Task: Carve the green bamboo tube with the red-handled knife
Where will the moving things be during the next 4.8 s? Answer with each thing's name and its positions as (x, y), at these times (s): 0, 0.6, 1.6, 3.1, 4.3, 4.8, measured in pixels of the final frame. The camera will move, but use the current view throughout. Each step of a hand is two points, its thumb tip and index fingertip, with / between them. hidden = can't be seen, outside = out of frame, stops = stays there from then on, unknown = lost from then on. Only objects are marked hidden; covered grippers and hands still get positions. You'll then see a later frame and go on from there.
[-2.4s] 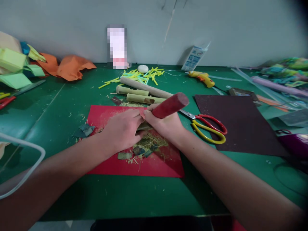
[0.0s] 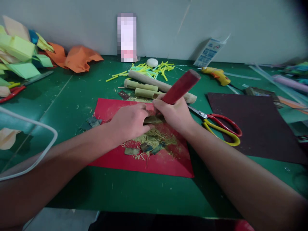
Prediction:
red-handled knife: (176, 92) (176, 93) (182, 98) (168, 101) (177, 92) (179, 97)

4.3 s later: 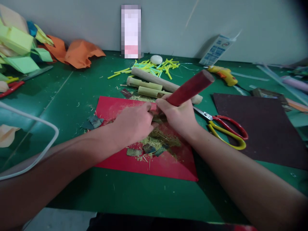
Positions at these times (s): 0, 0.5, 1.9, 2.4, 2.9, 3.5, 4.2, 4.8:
red-handled knife: (184, 92) (186, 97) (184, 94) (180, 100) (184, 93) (184, 94) (192, 94) (185, 96)
right hand: (158, 102)/(163, 109) (159, 107)/(167, 114) (159, 102)/(165, 110) (157, 108)/(166, 115) (159, 103)/(164, 110) (158, 104)/(164, 112) (162, 102)/(167, 110) (159, 105)/(164, 112)

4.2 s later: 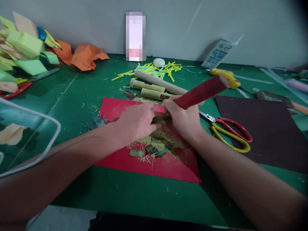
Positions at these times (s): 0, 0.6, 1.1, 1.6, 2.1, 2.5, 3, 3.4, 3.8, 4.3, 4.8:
red-handled knife: (194, 96) (188, 99) (186, 101) (188, 97) (186, 98) (192, 98) (186, 97) (190, 96) (187, 98) (185, 99) (190, 94)
right hand: (164, 104)/(170, 112) (162, 106)/(167, 113) (159, 110)/(165, 116) (162, 105)/(167, 112) (160, 106)/(166, 113) (162, 106)/(169, 113) (161, 105)/(166, 112) (163, 105)/(170, 113) (161, 104)/(166, 112) (160, 106)/(167, 112) (163, 104)/(173, 111)

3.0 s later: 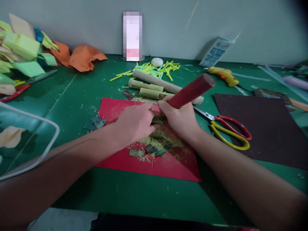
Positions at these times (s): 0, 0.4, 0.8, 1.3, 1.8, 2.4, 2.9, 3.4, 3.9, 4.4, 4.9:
red-handled knife: (185, 95) (189, 94) (186, 96) (184, 98) (189, 92) (188, 97) (185, 106) (188, 99) (188, 101) (183, 107) (186, 100)
right hand: (160, 104)/(165, 111) (162, 104)/(169, 112) (160, 103)/(165, 111) (159, 105)/(166, 111) (162, 103)/(172, 110) (160, 103)/(167, 111) (158, 106)/(163, 116) (160, 104)/(165, 112) (160, 104)/(167, 113) (155, 107)/(163, 117) (158, 104)/(164, 113)

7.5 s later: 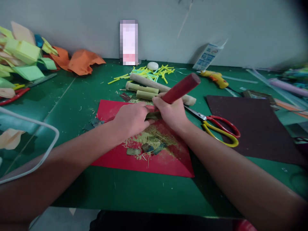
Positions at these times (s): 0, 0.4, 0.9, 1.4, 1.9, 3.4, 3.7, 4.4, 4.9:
red-handled knife: (176, 92) (173, 94) (176, 93) (169, 93) (173, 94) (171, 93) (180, 91) (193, 98) (187, 99)
left hand: (151, 119)/(151, 112) (152, 119)/(150, 112) (151, 120)/(151, 112) (153, 120)/(151, 114) (152, 120)/(151, 112) (152, 120)/(150, 114) (150, 121)/(149, 114) (147, 124)/(148, 119) (148, 120)/(147, 119)

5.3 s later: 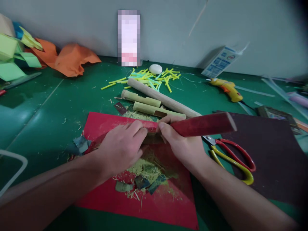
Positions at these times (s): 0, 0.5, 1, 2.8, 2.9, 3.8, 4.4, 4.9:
red-handled knife: (195, 126) (194, 125) (191, 122) (186, 119) (200, 117) (193, 122) (189, 124) (172, 117)
green bamboo tube: (151, 139) (151, 138) (151, 138) (168, 147) (156, 139) (147, 136) stops
left hand: (138, 143)/(142, 137) (138, 142)/(141, 138) (138, 143)/(140, 140) (143, 133)/(143, 116) (143, 139)/(134, 120) (139, 143)/(143, 136) (141, 140)/(143, 133) (141, 140)/(144, 131)
right hand: (160, 125)/(160, 133) (158, 124)/(158, 133) (157, 123)/(159, 134) (152, 123)/(154, 115) (159, 113)/(161, 106) unknown

